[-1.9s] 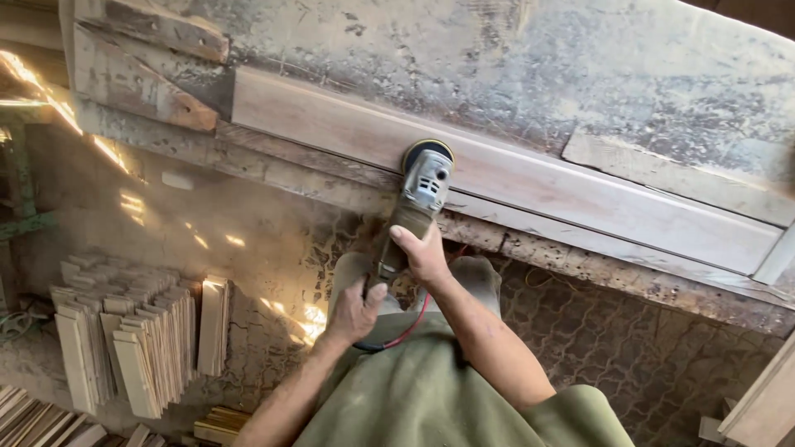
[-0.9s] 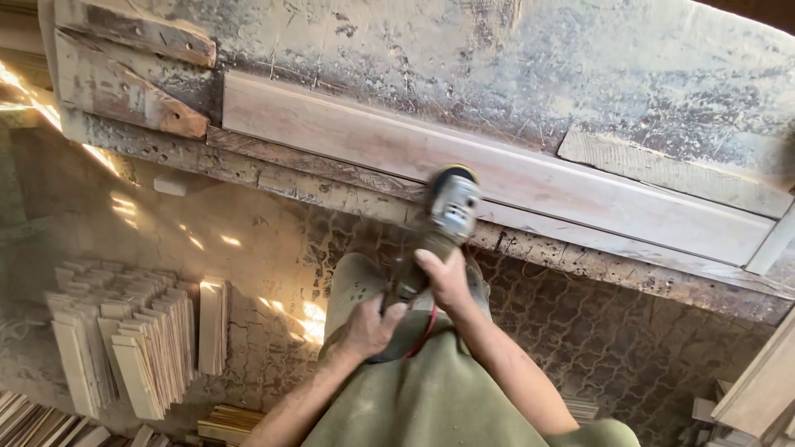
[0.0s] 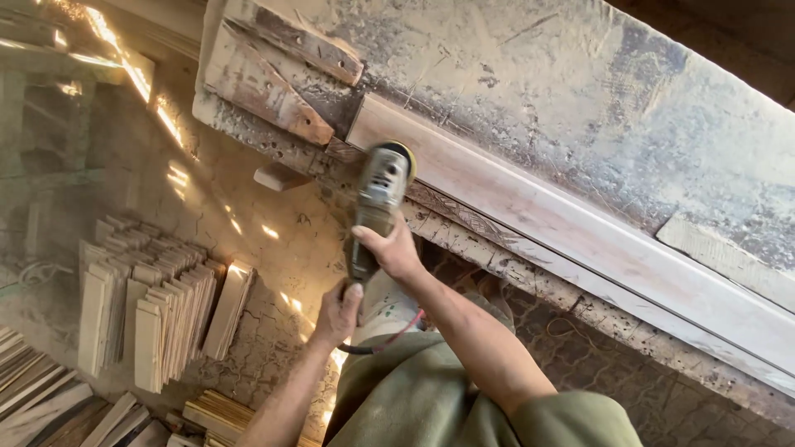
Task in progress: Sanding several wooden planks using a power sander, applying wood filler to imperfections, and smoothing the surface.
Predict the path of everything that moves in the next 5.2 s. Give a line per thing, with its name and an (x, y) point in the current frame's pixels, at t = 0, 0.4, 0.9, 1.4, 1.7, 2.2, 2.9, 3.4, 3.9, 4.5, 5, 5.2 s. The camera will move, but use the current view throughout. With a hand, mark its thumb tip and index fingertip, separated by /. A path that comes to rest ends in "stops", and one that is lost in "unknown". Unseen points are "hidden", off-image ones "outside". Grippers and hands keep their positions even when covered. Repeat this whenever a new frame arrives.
handheld disc sander: (376, 209) (538, 322) outside (681, 395) (689, 365) (675, 362) (701, 332) stops
white plastic tub of wood filler: hidden outside outside outside outside outside outside (747, 262) (491, 141) (527, 144) (504, 131) (504, 131)
small white glue bottle: hidden outside outside outside outside outside outside (746, 272) (489, 146) (464, 149) (436, 152) (335, 211)
left hand: (361, 287)/(364, 306) (472, 366)/(454, 349) (571, 443)/(581, 432) (465, 364)/(455, 335) (415, 367)/(390, 349) (474, 354)/(458, 344) (462, 367)/(439, 355) (445, 364)/(436, 358) (369, 373)/(367, 376) (357, 334)/(355, 341) (311, 219)/(311, 211) (351, 219)/(357, 205)
right hand: (346, 232)/(363, 214) (493, 316)/(503, 301) outside/(623, 422) (626, 388)/(662, 358) (627, 353)/(663, 336) (634, 362)/(665, 323) outside (723, 315)/(731, 300) (494, 174)/(503, 178) (514, 121)/(532, 121) (451, 151)/(457, 149) (346, 199)/(353, 194)

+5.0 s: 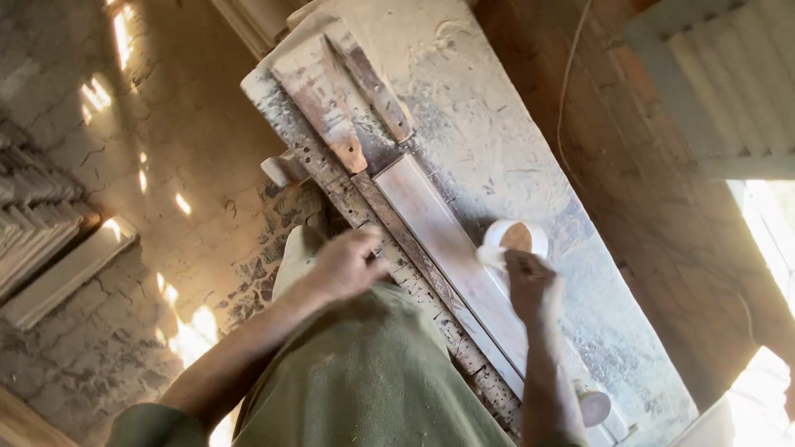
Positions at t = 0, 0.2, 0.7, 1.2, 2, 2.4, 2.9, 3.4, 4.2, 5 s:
small white glue bottle: (493, 257) (447, 281) (409, 297) (422, 328) (372, 284) (370, 268) (333, 207) (336, 178) (337, 136) (370, 146)
left hand: (386, 265)/(375, 254) (445, 291)/(441, 276) (401, 316)/(399, 306) (437, 350)/(409, 352) (362, 312)/(385, 297) (371, 295)/(384, 277) (342, 248)/(346, 233) (343, 224)/(346, 211) (351, 177)/(346, 178) (376, 184)/(369, 188)
right hand: (503, 261)/(504, 260) (451, 276)/(449, 271) (414, 303)/(427, 312) (434, 339)/(457, 344) (510, 240)/(509, 239) (510, 262)/(512, 264) (420, 200)/(423, 200) (371, 213)/(408, 172) (359, 212)/(376, 176) (398, 257)/(424, 215)

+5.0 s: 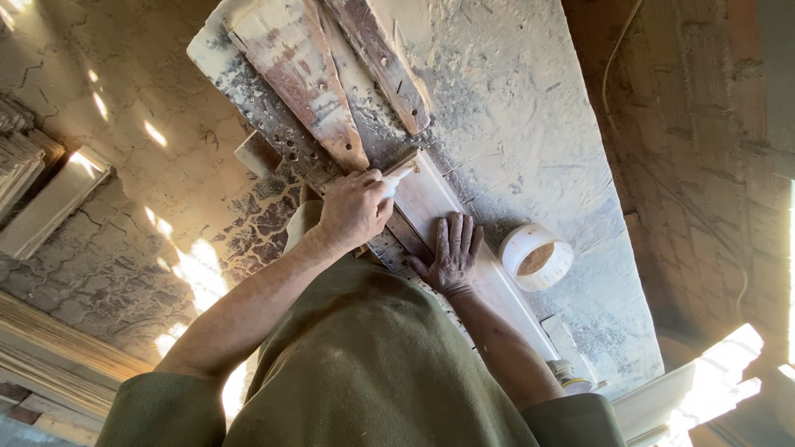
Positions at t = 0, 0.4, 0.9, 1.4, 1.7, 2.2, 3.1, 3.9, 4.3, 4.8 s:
small white glue bottle: (389, 184) (400, 198) (384, 178) (385, 179) (393, 186) (404, 208) (402, 272) (452, 371) (439, 360) (416, 330)
left hand: (389, 196)/(380, 199) (398, 210)/(392, 212) (384, 189)/(377, 190) (386, 189)/(376, 190) (392, 198)/(383, 199) (399, 218)/(393, 218) (400, 287)/(406, 268) (494, 290)/(472, 281) (426, 360)/(438, 355) (421, 342)/(419, 324)
right hand: (406, 255)/(441, 217) (404, 253)/(440, 216) (405, 255)/(440, 217) (406, 253)/(442, 218) (405, 254)/(440, 217) (403, 253)/(437, 215) (379, 302)/(389, 296) (444, 374)/(451, 370) (438, 372)/(440, 362) (522, 235)/(522, 233)

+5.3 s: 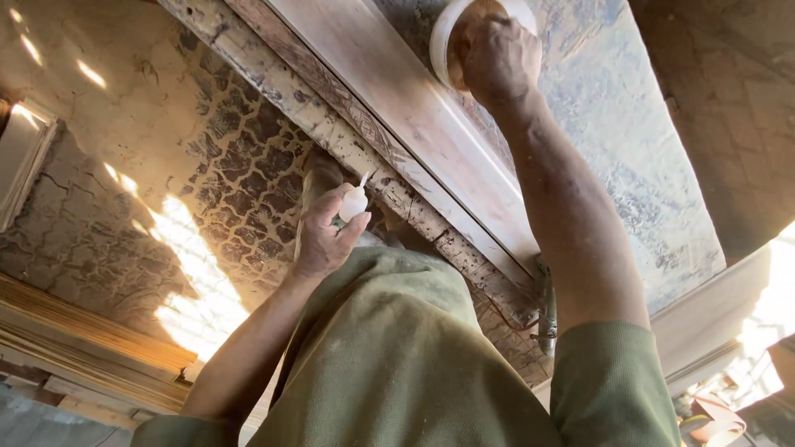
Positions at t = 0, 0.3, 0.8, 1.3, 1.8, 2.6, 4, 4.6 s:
handheld disc sander: (547, 310) (547, 310) (547, 310) (547, 310) (547, 310) (547, 310) (547, 310) (558, 286)
white plastic tub of wood filler: (478, 40) (478, 40) (478, 40) (478, 40) (478, 40) (478, 40) (651, 319) (687, 350)
small white glue bottle: (353, 204) (354, 209) (373, 201) (416, 181) (425, 193) (459, 197) (644, 331) (678, 356)
left hand: (365, 216)/(357, 194) (368, 219)/(356, 204) (385, 210)/(371, 199) (416, 181)/(404, 178) (421, 195)/(411, 192) (454, 197)/(450, 185) (466, 267)/(455, 265) (448, 313)/(430, 292)
right hand: (476, 36)/(464, 35) (476, 123)/(480, 129) (388, 185)/(428, 135) (455, 234)/(510, 197) (455, 234)/(508, 198) (462, 227)/(497, 188) (627, 315)/(627, 318) (548, 295)/(573, 281)

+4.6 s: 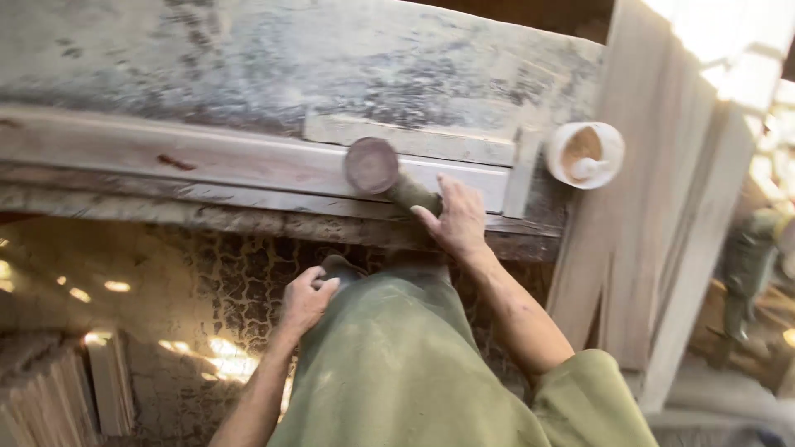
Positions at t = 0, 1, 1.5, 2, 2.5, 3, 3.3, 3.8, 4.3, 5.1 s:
handheld disc sander: (407, 191) (205, 299) (252, 365) (252, 263) (219, 294) (252, 246) (358, 230) (345, 213) (423, 218) (406, 215)
left hand: (342, 282)/(329, 275) (249, 379)/(241, 327) (244, 391)/(226, 376) (273, 312)/(256, 300) (267, 366)/(258, 352) (283, 345)/(283, 313) (357, 317)/(353, 295) (331, 281)/(333, 300) (387, 276)/(383, 289) (366, 264)/(355, 283)
right hand: (423, 207)/(444, 179) (178, 328)/(193, 286) (305, 382)/(206, 308) (209, 322)/(237, 255) (195, 321)/(207, 267) (244, 266)/(252, 236) (333, 239)/(346, 222) (331, 223)/(339, 212) (390, 233)/(395, 224) (397, 230)/(402, 223)

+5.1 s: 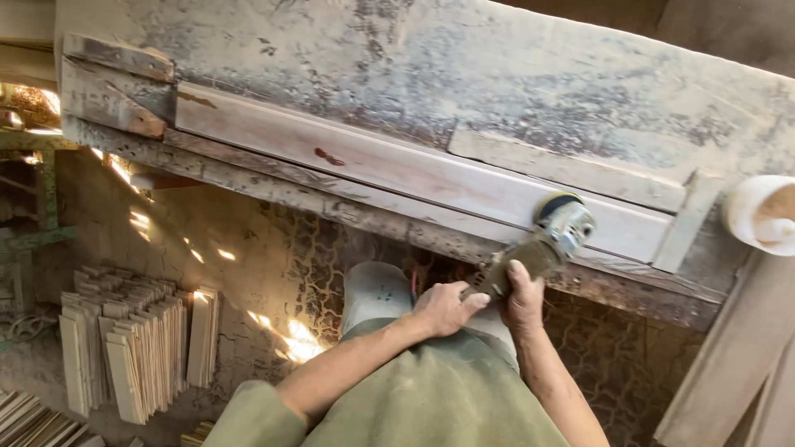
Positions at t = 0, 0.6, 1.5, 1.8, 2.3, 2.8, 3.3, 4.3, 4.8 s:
handheld disc sander: (534, 253) (292, 182) (337, 200) (488, 224) (530, 254) (306, 182) (224, 148) (288, 171) (284, 184)
left hand: (486, 296)/(463, 308) (275, 240)/(297, 273) (314, 258)/(328, 300) (454, 274)/(436, 297) (486, 299)/(462, 306) (288, 245)/(297, 270) (218, 218)/(237, 246) (261, 229)/(282, 252) (239, 245)/(253, 276)
right hand: (512, 262)/(515, 255) (271, 209)/(289, 188) (308, 224)/(332, 211) (461, 229)/(464, 224) (516, 265)/(516, 257) (271, 205)/(287, 189) (186, 177)/(208, 165) (254, 188)/(274, 178) (259, 210)/(277, 201)

